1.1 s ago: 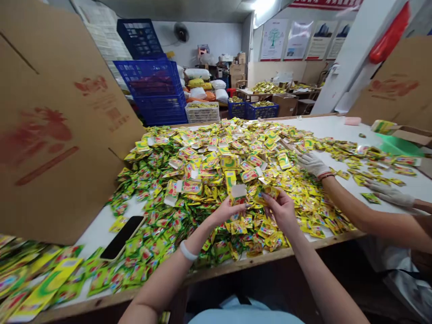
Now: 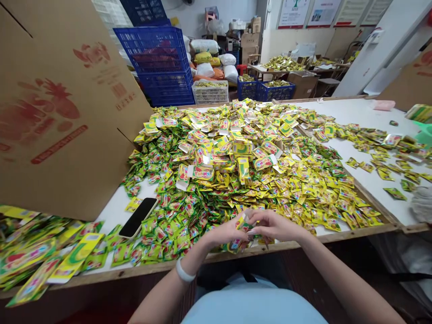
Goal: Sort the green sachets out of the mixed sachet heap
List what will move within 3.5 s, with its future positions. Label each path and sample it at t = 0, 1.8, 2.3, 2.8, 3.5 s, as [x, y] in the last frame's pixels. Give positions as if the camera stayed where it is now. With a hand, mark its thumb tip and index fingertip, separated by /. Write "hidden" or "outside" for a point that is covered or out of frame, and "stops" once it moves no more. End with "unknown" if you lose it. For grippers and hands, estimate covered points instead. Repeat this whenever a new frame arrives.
small yellow banana-print carton: [242, 222] [361, 218] stops
bunch of yellow sachets: hidden [246, 184] [247, 190] [279, 188] [253, 193]
left hand: [249, 240]/[253, 223] [244, 186]/[242, 179] [242, 188]/[241, 182] unknown
right hand: [252, 228]/[248, 232] [257, 192]/[254, 189] [247, 205]/[255, 187] [276, 192]/[279, 192] [254, 196]/[252, 192]

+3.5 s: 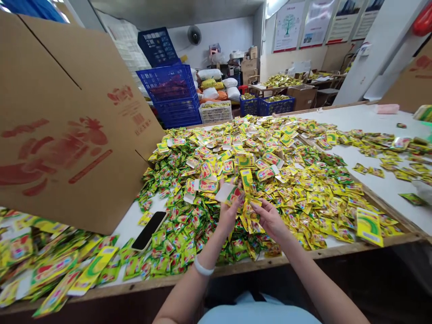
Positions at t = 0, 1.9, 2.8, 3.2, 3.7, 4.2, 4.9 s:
small yellow banana-print carton: [229, 193] [391, 200] stops
small yellow banana-print carton: hidden hidden hidden hidden hidden [258, 195] [260, 212]
bunch of yellow sachets: hidden hidden [251, 190] [259, 194] [276, 204] [278, 180] [264, 204]
left hand: [241, 194]/[232, 180] [245, 198]/[244, 190] [248, 190]/[250, 192] [254, 194]/[258, 192] [249, 184]/[259, 178] [265, 206]/[263, 200] [263, 226]/[261, 219]
right hand: [254, 204]/[254, 201] [304, 190]/[305, 182] [253, 193]/[256, 193] [260, 198]/[258, 198] [276, 209]/[279, 211] [271, 188]/[270, 183] [267, 206]/[269, 208]

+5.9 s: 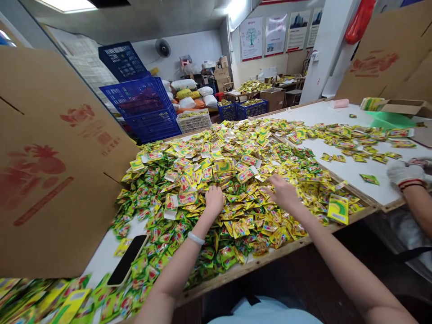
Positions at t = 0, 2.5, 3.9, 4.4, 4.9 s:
small yellow banana-print carton: hidden [222, 209] [284, 193] [310, 196] [310, 196]
left hand: [227, 197]/[223, 191] [228, 203]/[230, 202] unknown
right hand: [267, 189]/[267, 182] [230, 215]/[228, 213] [285, 192]/[286, 196] [247, 195]/[242, 193] [237, 200]/[231, 194]

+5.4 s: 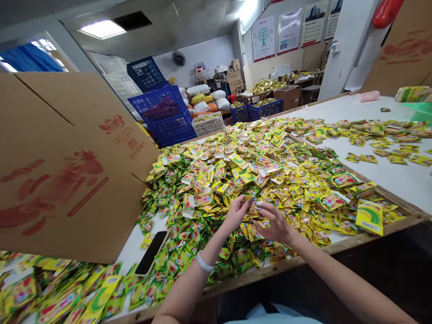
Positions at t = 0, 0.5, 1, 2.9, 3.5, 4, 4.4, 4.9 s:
small yellow banana-print carton: hidden hidden hidden [234, 201] [251, 214] [257, 219] [263, 223] [270, 227]
bunch of yellow sachets: [252, 203] [254, 215] [254, 214] [249, 215] [253, 202] [261, 210] hidden hidden
left hand: [252, 200]/[249, 204] [253, 217]/[253, 201] [262, 226]/[249, 194] [236, 194]/[239, 189] [266, 223]/[260, 216] [271, 228]/[268, 223] [273, 238]/[276, 224] [278, 240]/[277, 216]
right hand: [256, 219]/[255, 210] [257, 226]/[254, 224] [257, 217]/[261, 217] [242, 224]/[239, 219] [256, 202]/[250, 199] [263, 214]/[258, 212] [270, 221]/[268, 225] [280, 235]/[272, 241]

